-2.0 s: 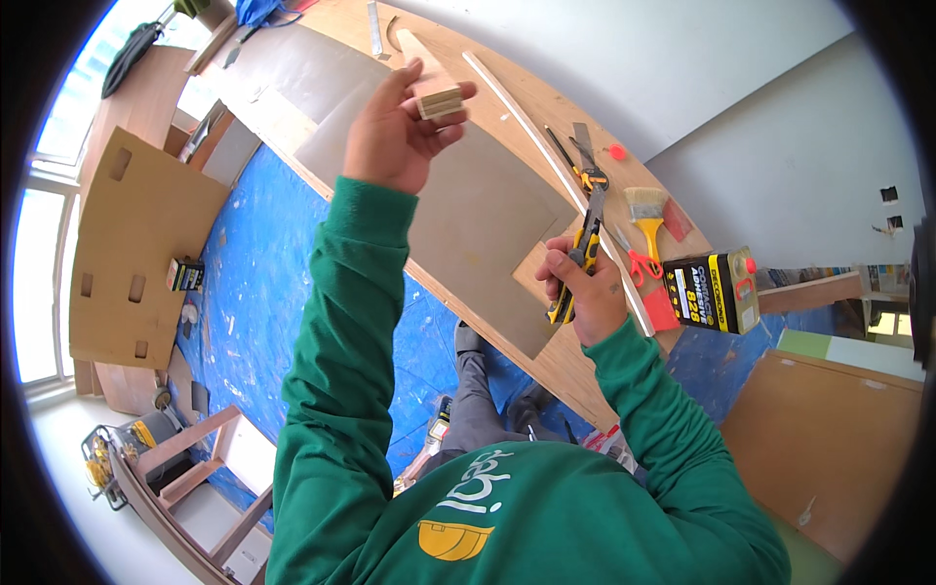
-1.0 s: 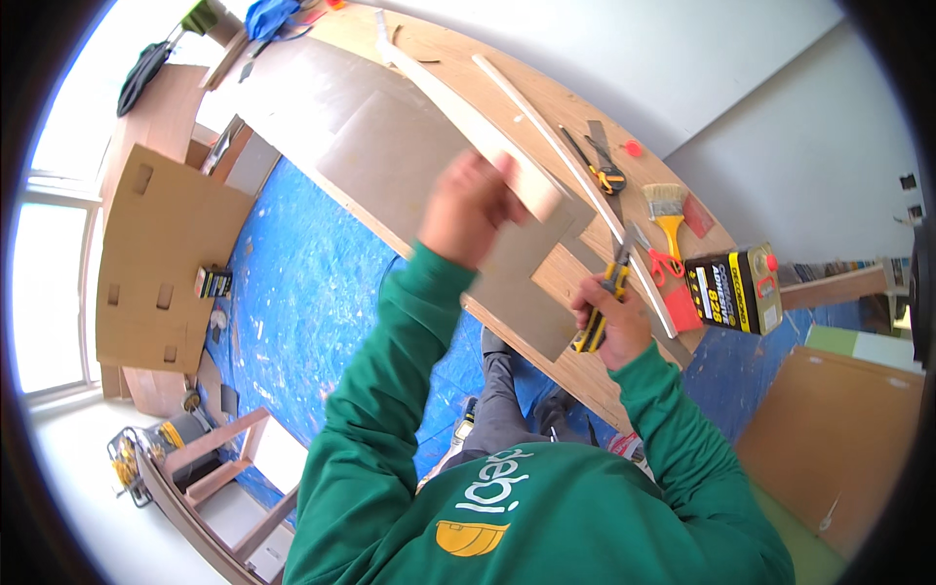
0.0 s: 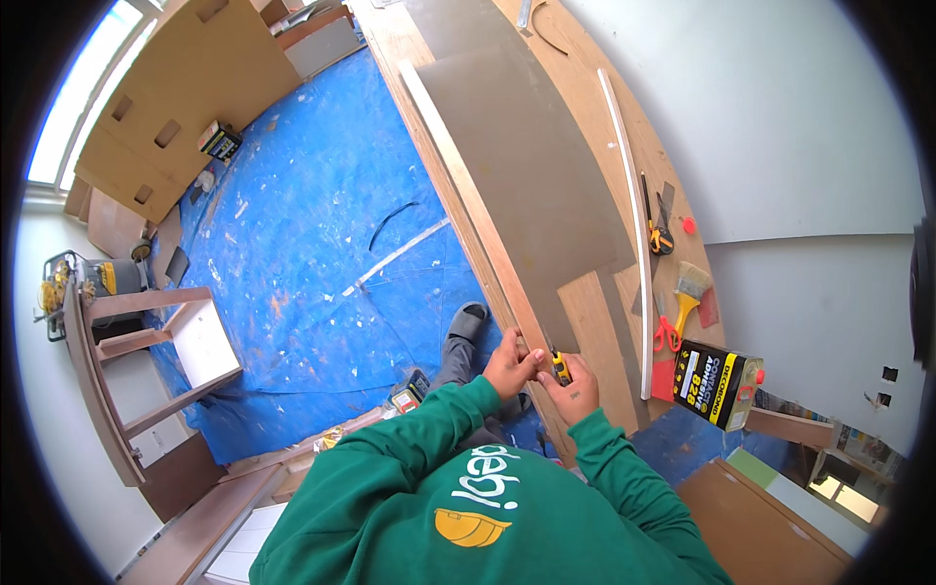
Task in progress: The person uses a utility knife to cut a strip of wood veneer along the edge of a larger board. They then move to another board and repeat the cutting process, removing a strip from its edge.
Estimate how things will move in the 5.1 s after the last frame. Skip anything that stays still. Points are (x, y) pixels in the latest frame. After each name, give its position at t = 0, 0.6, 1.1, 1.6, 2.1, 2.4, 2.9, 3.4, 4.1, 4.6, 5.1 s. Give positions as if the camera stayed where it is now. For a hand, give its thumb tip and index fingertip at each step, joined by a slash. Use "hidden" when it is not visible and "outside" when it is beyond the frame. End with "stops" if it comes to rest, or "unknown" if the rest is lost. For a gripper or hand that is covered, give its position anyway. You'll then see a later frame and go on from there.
long plywood strip: (477, 212) (481, 214) (482, 209) (480, 205) (483, 225) (497, 250) (495, 254) (495, 253) (493, 250) stops
left hand: (540, 352)/(530, 332) (490, 288)/(501, 256) (444, 173)/(469, 162) (445, 170)/(465, 160) (432, 162)/(457, 156) (434, 163)/(460, 157) stops
right hand: (543, 377)/(554, 360) (545, 373)/(558, 357) (548, 369)/(560, 353) (548, 367)/(559, 357) (544, 372)/(559, 359) (545, 378)/(561, 369) (542, 383)/(558, 376) stops

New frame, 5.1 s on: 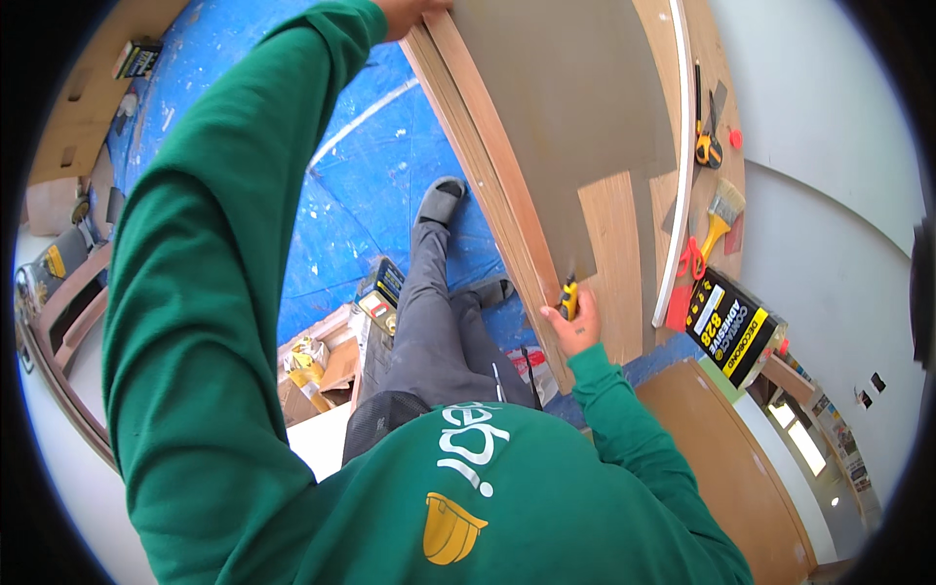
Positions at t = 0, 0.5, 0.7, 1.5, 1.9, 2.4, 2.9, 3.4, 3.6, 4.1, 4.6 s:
long plywood strip: (487, 120) (463, 79) (453, 65) (428, 3) outside outside outside outside outside outside (444, 52)
yellow and black utility knife: (569, 297) (605, 295) (572, 250) (514, 147) (512, 139) (512, 138) (512, 137) (514, 136) (516, 136) (514, 133) (495, 99)
left hand: (407, 15)/outside (403, 24)/(445, 12) (400, 28)/(441, 14) outside outside outside outside outside outside outside (450, 79)/outside
right hand: (550, 307)/(569, 298) (579, 290)/(587, 298) (544, 248)/(553, 249) (496, 156)/(511, 129) (488, 146)/(508, 125) (490, 146)/(509, 123) (487, 142)/(508, 124) (486, 141)/(511, 130) (486, 142)/(513, 134) (486, 143)/(514, 138) (464, 120)/(502, 117)

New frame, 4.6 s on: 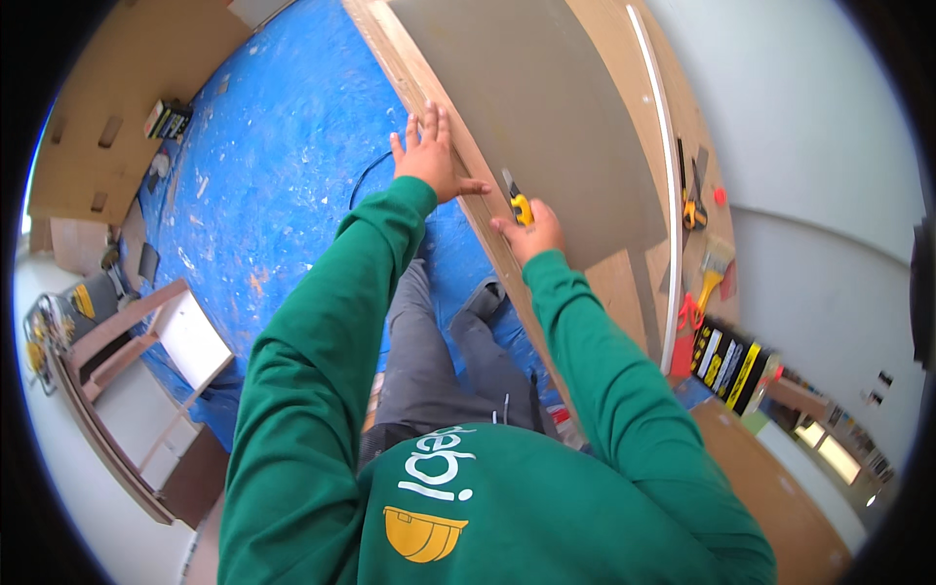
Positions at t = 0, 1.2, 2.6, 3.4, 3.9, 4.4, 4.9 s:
long plywood strip: (475, 165) (497, 234) (505, 223) (497, 193) (498, 195) (494, 207) (495, 223)
yellow and black utility knife: (518, 203) (575, 362) (584, 364) (582, 361) (584, 361) (577, 360) (565, 360)
left hand: (482, 190)/(438, 108) (451, 178)/(415, 100) (491, 194)/(442, 108) unknown
right hand: (494, 223)/(524, 217) (569, 371)/(577, 364) (565, 366)/(583, 357) (565, 367)/(583, 360) (566, 368)/(584, 359) (561, 367)/(578, 360) (555, 366)/(573, 361)

